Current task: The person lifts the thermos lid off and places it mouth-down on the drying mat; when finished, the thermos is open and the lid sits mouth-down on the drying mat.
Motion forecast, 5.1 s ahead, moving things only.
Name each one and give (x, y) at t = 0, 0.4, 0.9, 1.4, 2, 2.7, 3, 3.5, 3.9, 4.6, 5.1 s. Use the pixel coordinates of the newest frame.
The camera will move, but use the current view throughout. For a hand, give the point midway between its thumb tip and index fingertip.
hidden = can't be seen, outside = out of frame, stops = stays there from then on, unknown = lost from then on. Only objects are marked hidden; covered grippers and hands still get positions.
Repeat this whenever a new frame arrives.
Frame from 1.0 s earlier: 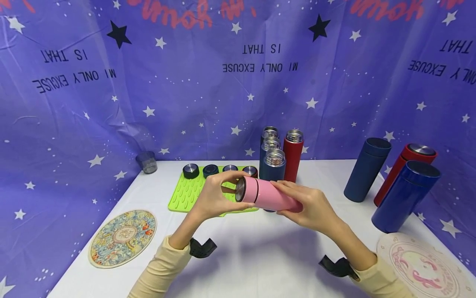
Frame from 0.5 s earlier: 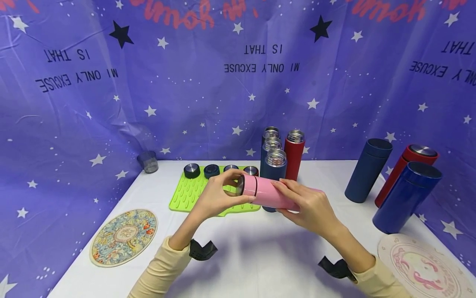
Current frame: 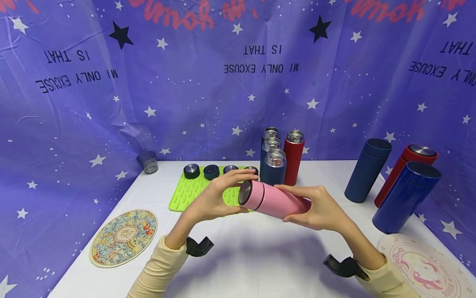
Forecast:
pink thermos body: (283, 204) (281, 205) (277, 198) (277, 197) (279, 205) (279, 196) (280, 205) (278, 195) (280, 198) (279, 194) (276, 186)
pink thermos lid: (251, 195) (248, 199) (246, 191) (246, 188) (246, 198) (247, 188) (247, 195) (247, 189) (248, 190) (247, 188) (239, 179)
left hand: (251, 197) (248, 201) (247, 193) (248, 190) (248, 202) (248, 189) (248, 199) (247, 190) (248, 193) (246, 190) (238, 178)
right hand: (279, 206) (277, 208) (275, 202) (275, 201) (275, 208) (277, 200) (276, 206) (277, 199) (278, 201) (278, 198) (283, 192)

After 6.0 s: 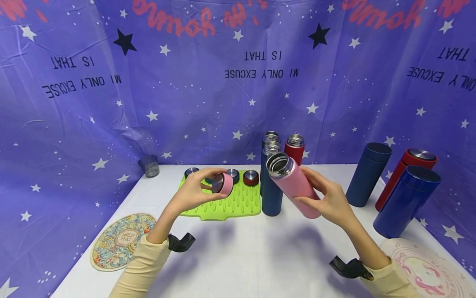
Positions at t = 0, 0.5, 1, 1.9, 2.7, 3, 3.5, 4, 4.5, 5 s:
pink thermos body: (295, 186) (305, 175) (305, 172) (295, 172) (294, 176) (296, 176) (293, 171) stops
pink thermos lid: (222, 185) (207, 183) (194, 179) (189, 185) stops
left hand: (225, 185) (208, 183) (195, 180) (189, 184) (196, 183) (204, 199) (204, 210) stops
right hand: (298, 185) (312, 171) (310, 169) (300, 169) (296, 172) (297, 173) (319, 175) (358, 187) (424, 191) (419, 197)

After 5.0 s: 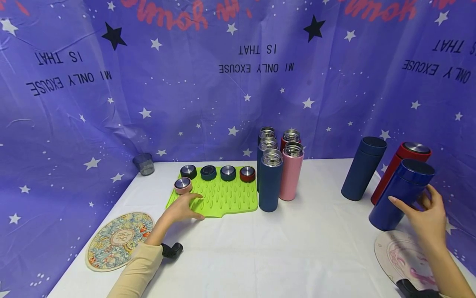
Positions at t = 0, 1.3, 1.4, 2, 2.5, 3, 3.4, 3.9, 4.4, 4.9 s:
glossy royal blue thermos body: (398, 199) (361, 196) (351, 197) (300, 207) (279, 198) (271, 201) (271, 198) (271, 203) (269, 196) (273, 203)
glossy royal blue thermos lid: (416, 172) (377, 167) (363, 167) (291, 181) (254, 188) (244, 198) (242, 196) (240, 200) (240, 191) (243, 198)
left hand: (200, 208) (217, 189) (222, 187) (241, 186) (252, 191) (249, 199) (245, 199) (244, 201) (243, 192) (243, 201)
right hand: (414, 191) (369, 189) (358, 190) (300, 199) (274, 199) (263, 202) (265, 202) (265, 205) (265, 201) (267, 206)

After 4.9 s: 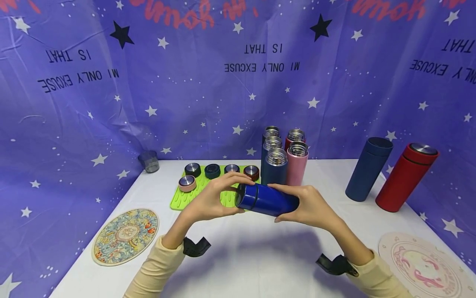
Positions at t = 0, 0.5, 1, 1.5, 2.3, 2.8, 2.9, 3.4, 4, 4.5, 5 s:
glossy royal blue thermos body: (277, 202) (275, 198) (275, 198) (279, 200) (275, 195) (278, 199) (277, 196) (277, 195) (278, 199) (275, 193) (277, 190)
glossy royal blue thermos lid: (247, 196) (245, 193) (247, 193) (248, 194) (246, 188) (247, 193) (246, 191) (246, 189) (246, 192) (242, 184) (233, 177)
left hand: (247, 199) (245, 196) (247, 194) (247, 197) (246, 188) (246, 196) (246, 194) (246, 189) (246, 195) (242, 183) (234, 176)
right hand: (271, 205) (270, 203) (272, 203) (273, 203) (272, 199) (273, 202) (273, 201) (273, 199) (272, 202) (275, 197) (278, 195)

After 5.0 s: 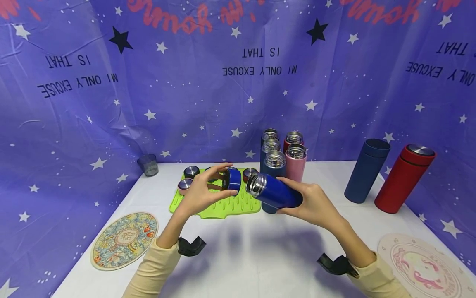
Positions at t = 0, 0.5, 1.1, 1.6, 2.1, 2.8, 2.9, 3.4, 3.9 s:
glossy royal blue thermos body: (275, 192) (288, 197) (295, 193) (297, 190) (298, 191) (297, 192) stops
glossy royal blue thermos lid: (231, 180) (216, 182) (211, 181) (211, 182) (210, 186) (208, 188) stops
left hand: (232, 179) (219, 180) (214, 181) (212, 183) (211, 185) (207, 186) (206, 187) (208, 209) (206, 211)
right hand: (277, 197) (285, 194) (295, 187) (298, 185) (299, 185) (298, 184) (298, 184) (300, 186) (329, 182)

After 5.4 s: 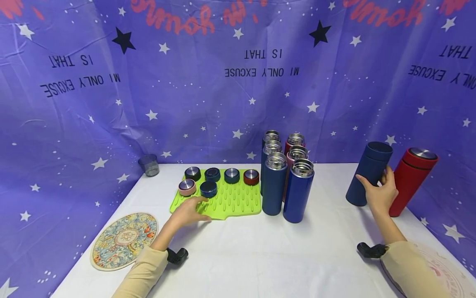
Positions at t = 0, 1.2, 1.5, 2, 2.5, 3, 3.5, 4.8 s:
matte navy thermos with lid: (369, 174) (337, 198) (315, 206) (281, 214) (273, 215) (274, 214) (275, 216) (280, 208)
left hand: (207, 210) (239, 187) (252, 186) (259, 192) (253, 202) (254, 208) (251, 207) (255, 201)
right hand: (372, 168) (340, 194) (317, 204) (282, 212) (271, 214) (273, 215) (273, 217) (277, 211)

